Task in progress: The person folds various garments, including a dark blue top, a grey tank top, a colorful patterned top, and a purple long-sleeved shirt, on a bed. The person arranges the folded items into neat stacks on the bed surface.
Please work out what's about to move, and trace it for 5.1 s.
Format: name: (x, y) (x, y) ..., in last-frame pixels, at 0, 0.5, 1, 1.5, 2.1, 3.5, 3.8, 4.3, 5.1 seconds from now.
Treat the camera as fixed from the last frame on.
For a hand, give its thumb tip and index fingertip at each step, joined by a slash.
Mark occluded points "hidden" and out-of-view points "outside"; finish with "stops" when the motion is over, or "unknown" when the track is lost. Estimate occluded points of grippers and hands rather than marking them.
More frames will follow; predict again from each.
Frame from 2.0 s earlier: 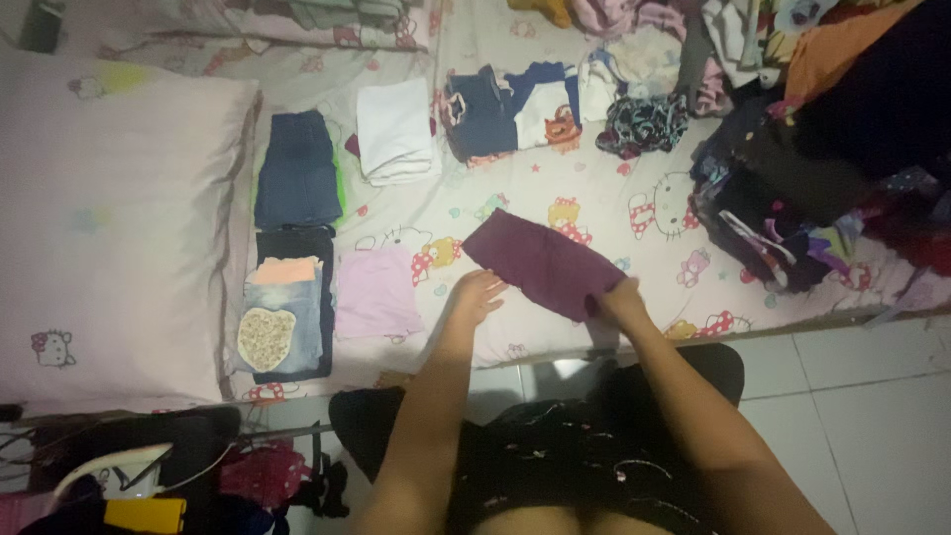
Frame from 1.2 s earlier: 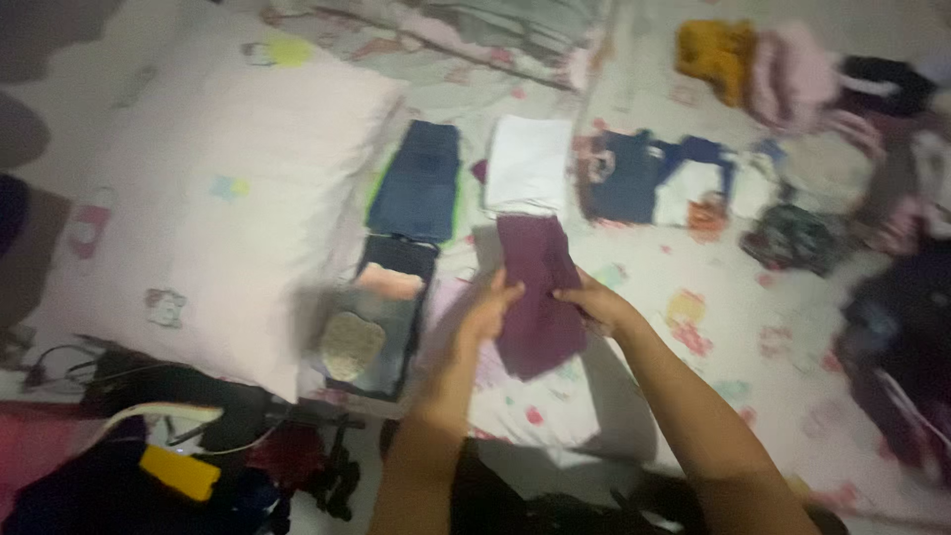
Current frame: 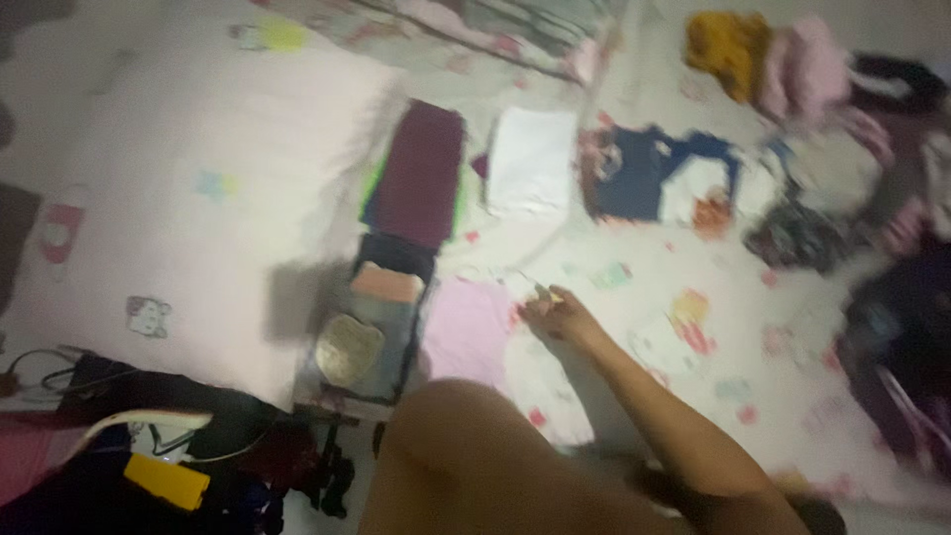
dark blue top: outside outside outside outside (870, 339) outside outside (945, 489) (925, 461)
left hand: (521, 278)/(524, 250) (757, 344)/(777, 298) (822, 381)/(855, 339) (600, 290)/(596, 281) (683, 296)/(641, 237) (673, 264)/(689, 219) (675, 258)/(698, 217) (682, 205)/(686, 155) (677, 153)/(669, 108)
right hand: (543, 310)/(544, 291) (713, 340)/(720, 315) (895, 298)/(914, 290) outside (777, 261)/(782, 242) (706, 285)/(746, 225) (692, 311)/(780, 187) (656, 272)/(673, 207) (566, 350)/(528, 363)

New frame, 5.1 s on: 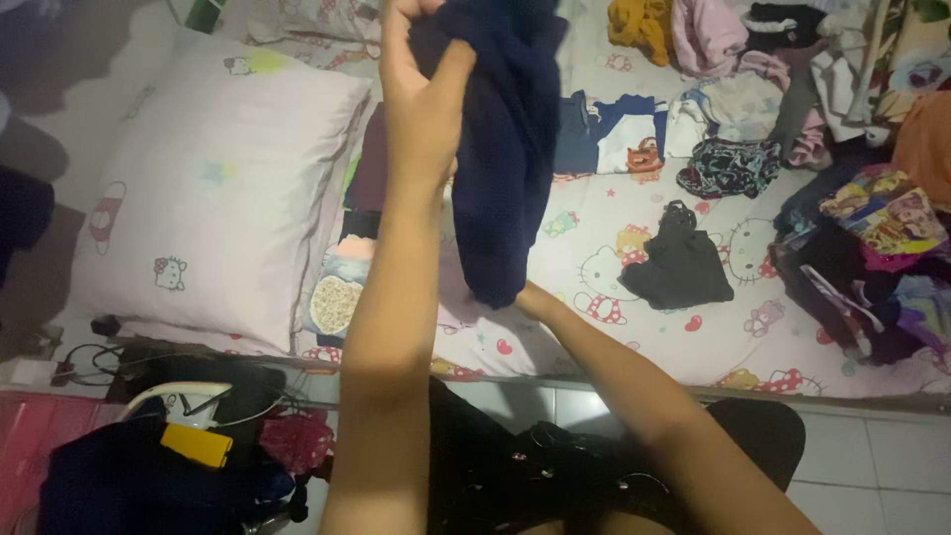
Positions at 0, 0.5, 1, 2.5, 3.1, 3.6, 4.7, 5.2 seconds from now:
dark blue top: (502, 149) (511, 180) (614, 214) (568, 267) (557, 270) (558, 270) (571, 282) (500, 241)
dark grey tank top: (678, 265) (678, 265) (785, 243) (703, 260) stops
left hand: (461, 53)/(442, 21) (462, 115)/(444, 105) (549, 192)/(532, 182) (542, 280)/(543, 268) (495, 278)/(471, 277) (489, 281)/(490, 277) (556, 298)/(549, 279) (484, 261)/(476, 249)
right hand: (486, 270)/(459, 288) (570, 276)/(569, 283) (710, 266)/(733, 248) (621, 287)/(625, 274) (573, 320)/(579, 290) (607, 324)/(600, 314) (578, 293)/(591, 292) (517, 246)/(528, 230)

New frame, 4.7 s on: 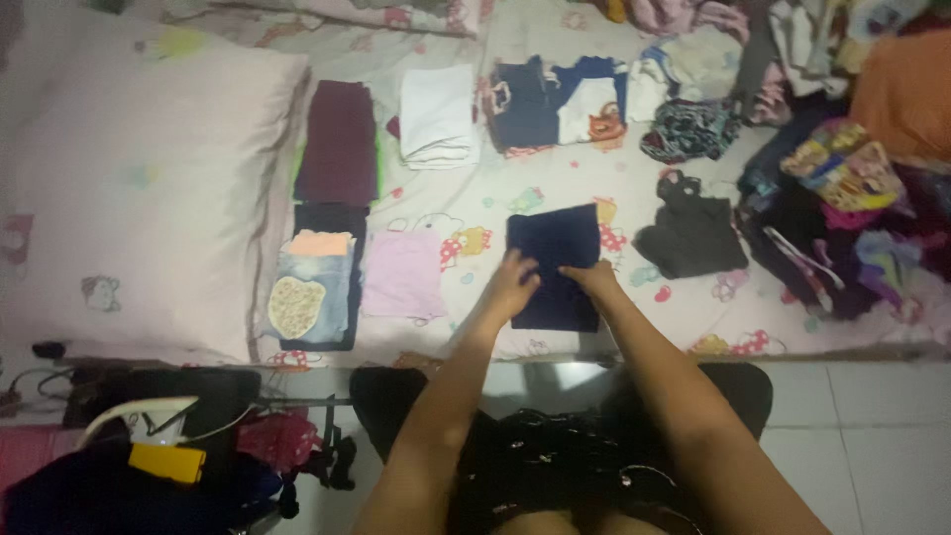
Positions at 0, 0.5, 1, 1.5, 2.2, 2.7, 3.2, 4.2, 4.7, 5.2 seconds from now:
dark blue top: (553, 265) (473, 227) (333, 150) stops
dark grey tank top: (691, 232) (691, 232) (691, 232) (691, 232) (681, 249) (584, 250) (567, 277) (566, 297) (544, 271) (559, 274)
left hand: (538, 278)/(530, 258) (460, 244)/(451, 230) (334, 178)/(313, 164) (362, 197)/(342, 179) (529, 314)/(528, 305) (504, 257)/(503, 251) (502, 292)/(488, 261) (527, 271)/(525, 269) (472, 269)/(462, 251) (542, 280)/(550, 255)
right hand: (561, 270)/(575, 266) (494, 227)/(505, 208) (372, 164)/(391, 153) (422, 203)/(432, 194) (666, 285)/(684, 266) (646, 254)/(626, 246) (613, 303)/(623, 277) (567, 362)/(559, 328) (615, 318)/(618, 301) (548, 315)/(542, 293)

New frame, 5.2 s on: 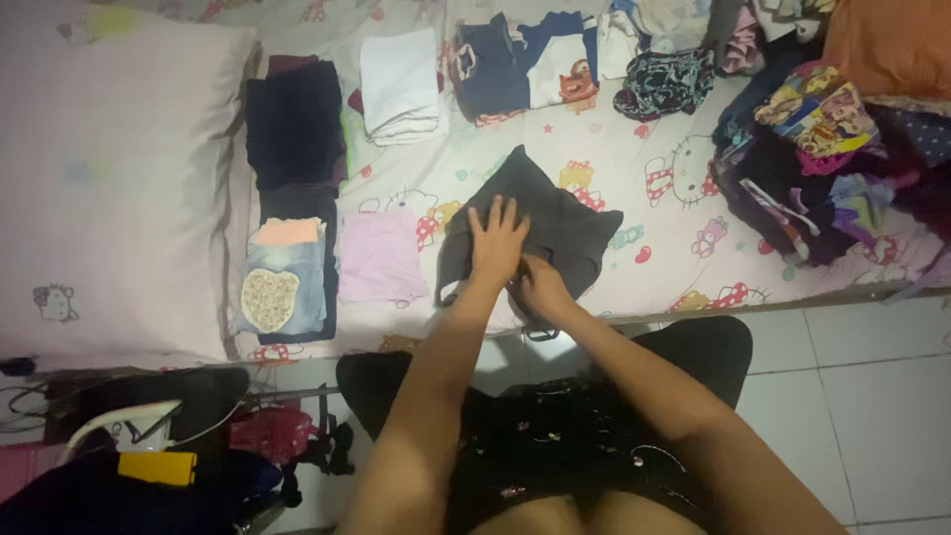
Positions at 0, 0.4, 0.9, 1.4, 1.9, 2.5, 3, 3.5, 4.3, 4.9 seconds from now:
dark grey tank top: (535, 230) (560, 239) (528, 242) (533, 190) (497, 164) (493, 257) (519, 210) (483, 260) (518, 238) (519, 239)
left hand: (518, 240)/(525, 212) (552, 232)/(555, 220) (463, 173)/(467, 164) (479, 177)/(480, 161) (385, 122)/(385, 114) (466, 169)/(432, 153) (488, 265)/(478, 243) (421, 221)/(439, 210) (418, 240)/(429, 241) (451, 245)/(465, 245)
right hand: (528, 275)/(520, 254) (545, 218)/(544, 206) (558, 184)/(537, 185) (564, 175)/(569, 146) (578, 170)/(578, 152) (506, 183)/(511, 193) (550, 163)/(555, 178) (567, 192)/(567, 189) (600, 221)/(589, 226) (598, 245)/(592, 236)

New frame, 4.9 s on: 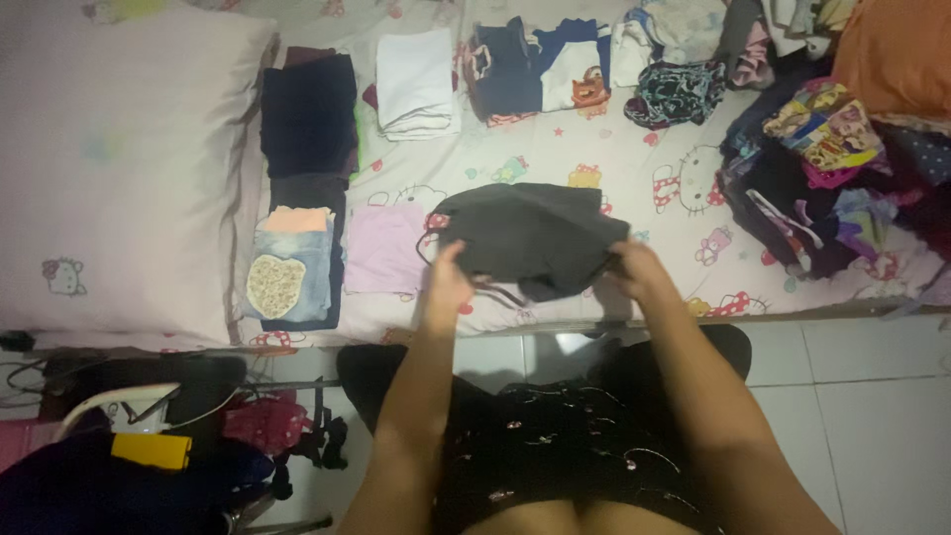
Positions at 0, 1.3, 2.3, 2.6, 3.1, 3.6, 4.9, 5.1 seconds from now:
dark grey tank top: (532, 238) (499, 216) (549, 152) (557, 115) (543, 253) (550, 263) (544, 288) (540, 286)
left hand: (464, 241)/(477, 242) (456, 186)/(439, 175) (423, 116)/(418, 113) (404, 130)/(404, 108) (457, 310)/(456, 315) (477, 209)/(472, 211) (466, 231)/(477, 232) (457, 226)/(463, 221)
right hand: (610, 248)/(604, 239) (566, 197)/(566, 203) (677, 94)/(685, 79) (737, 97)/(737, 87) (639, 301)/(641, 307) (624, 205)/(622, 201) (582, 223)/(585, 234) (585, 214)/(586, 226)

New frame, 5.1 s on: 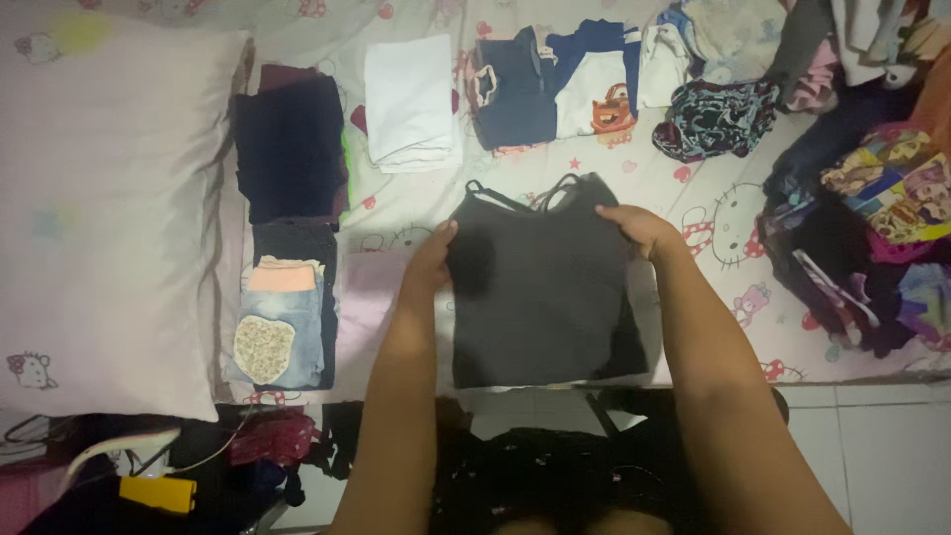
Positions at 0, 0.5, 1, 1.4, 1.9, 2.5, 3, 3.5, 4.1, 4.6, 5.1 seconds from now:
dark grey tank top: (545, 290) (548, 264) (544, 257) (543, 257) (591, 252) (543, 251) (530, 246) (535, 260) (545, 242) stops
left hand: (453, 222)/(460, 213) (472, 266)/(461, 271) (458, 286)/(446, 281) (550, 351)/(554, 303) (537, 300)/(545, 270) (421, 266)/(429, 261) (488, 345)/(490, 316) (465, 333)/(463, 330) (446, 215)/(442, 209) (506, 235)/(489, 207) (541, 227)/(537, 194)
right hand: (602, 209)/(602, 219) (634, 247)/(632, 261) (637, 282)/(661, 261) (614, 272)/(629, 250) (680, 213)/(672, 209) (652, 204)/(657, 188) (630, 301)/(625, 269) (640, 308)/(633, 301) (652, 212)/(654, 203) (572, 260)/(583, 221) (575, 262)/(580, 247)

